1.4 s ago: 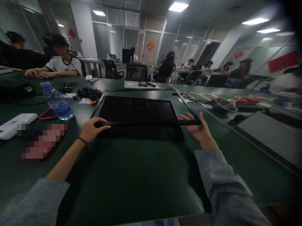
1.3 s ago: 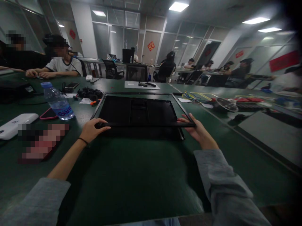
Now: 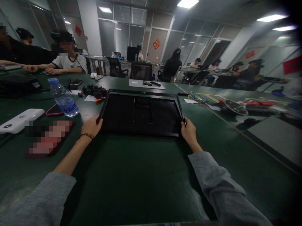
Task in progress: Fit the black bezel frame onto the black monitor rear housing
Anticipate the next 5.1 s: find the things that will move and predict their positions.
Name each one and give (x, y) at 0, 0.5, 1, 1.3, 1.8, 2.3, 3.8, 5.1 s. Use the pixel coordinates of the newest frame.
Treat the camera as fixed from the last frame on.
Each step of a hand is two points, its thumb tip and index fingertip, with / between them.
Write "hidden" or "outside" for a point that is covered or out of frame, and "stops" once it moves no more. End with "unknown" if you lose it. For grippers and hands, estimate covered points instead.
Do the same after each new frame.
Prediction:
black rectangular bezel frame: (143, 111) (143, 114) (140, 114) (139, 114) (140, 114) (139, 117) (141, 111) (139, 117)
left hand: (102, 119)/(101, 117) (103, 123)/(102, 120) (104, 121)/(98, 120) (98, 119)/(96, 119) (103, 120)/(97, 121) (100, 121)/(94, 124) (97, 115)/(96, 113) (98, 117)/(94, 115)

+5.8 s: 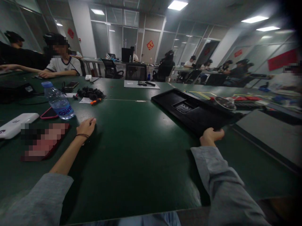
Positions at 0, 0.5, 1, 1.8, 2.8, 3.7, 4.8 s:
black rectangular bezel frame: (190, 110) hidden hidden (138, 108) (142, 102) (135, 117) (137, 112)
black monitor rear housing: (190, 111) (197, 112) (209, 114) stops
left hand: (95, 119)/(94, 119) (95, 119)/(94, 119) (94, 119)/(94, 118) (98, 118)/(97, 115) (96, 115)/(90, 108) (98, 123)/(96, 121) (111, 127)/(108, 126)

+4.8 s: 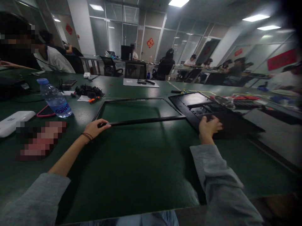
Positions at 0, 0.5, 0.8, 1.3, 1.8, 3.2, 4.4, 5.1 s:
black rectangular bezel frame: (137, 110) (144, 91) (139, 87) (143, 94) (137, 109) (137, 112) (133, 112) (133, 112)
black monitor rear housing: (208, 113) (178, 112) (162, 112) (139, 112) (138, 113) (137, 113) (134, 113) (134, 113)
left hand: (110, 125)/(107, 124) (107, 119)/(104, 119) (105, 117)/(102, 117) (105, 118)/(102, 116) (111, 124)/(107, 121) (98, 119)/(96, 117) (95, 120)/(91, 117) (107, 123)/(103, 112)

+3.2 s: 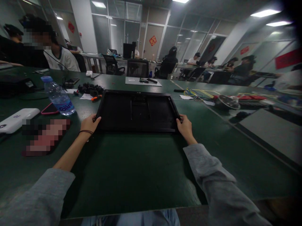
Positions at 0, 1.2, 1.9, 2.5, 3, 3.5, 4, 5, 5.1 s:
left hand: (100, 118)/(98, 115) (97, 118)/(93, 115) (109, 121)/(105, 110) (97, 116)/(95, 112) (97, 117)/(97, 113) (99, 117)/(98, 113) (112, 119)/(106, 107) (96, 118)/(94, 111) (96, 118)/(93, 111)
right hand: (178, 119)/(178, 116) (173, 118)/(173, 113) (163, 119)/(168, 109) (173, 119)/(173, 114) (174, 119)/(174, 114) (175, 119)/(175, 114) (168, 118)/(175, 109) (174, 120)/(175, 114) (174, 121)/(174, 115)

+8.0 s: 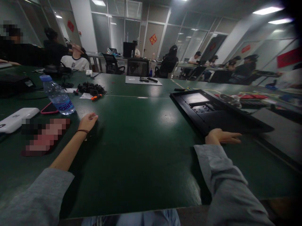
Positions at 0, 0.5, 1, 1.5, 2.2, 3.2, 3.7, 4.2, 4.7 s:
black rectangular bezel frame: hidden hidden hidden (142, 101) (136, 117) (143, 98) (138, 101) (137, 119) (138, 101)
left hand: (97, 116)/(95, 114) (98, 116)/(96, 113) (93, 111)/(86, 107) (96, 113)/(94, 107) (98, 119)/(97, 116) (96, 110)/(93, 105) (96, 112)/(92, 105) (99, 120)/(97, 116) (94, 110)/(90, 102)

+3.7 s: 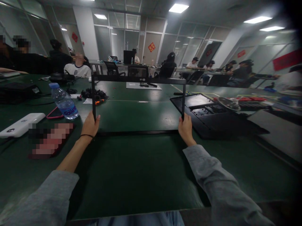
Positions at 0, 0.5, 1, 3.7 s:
black rectangular bezel frame: (139, 106) (138, 123) (139, 106) (147, 95)
black monitor rear housing: (210, 115) (210, 115) (210, 115) (182, 109)
left hand: (99, 117)/(96, 111) (101, 125)/(99, 121) (97, 115)/(93, 108) (112, 121)/(110, 120)
right hand: (180, 119)/(181, 114) (176, 126)/(176, 124) (183, 118)/(185, 112) (190, 124)/(198, 118)

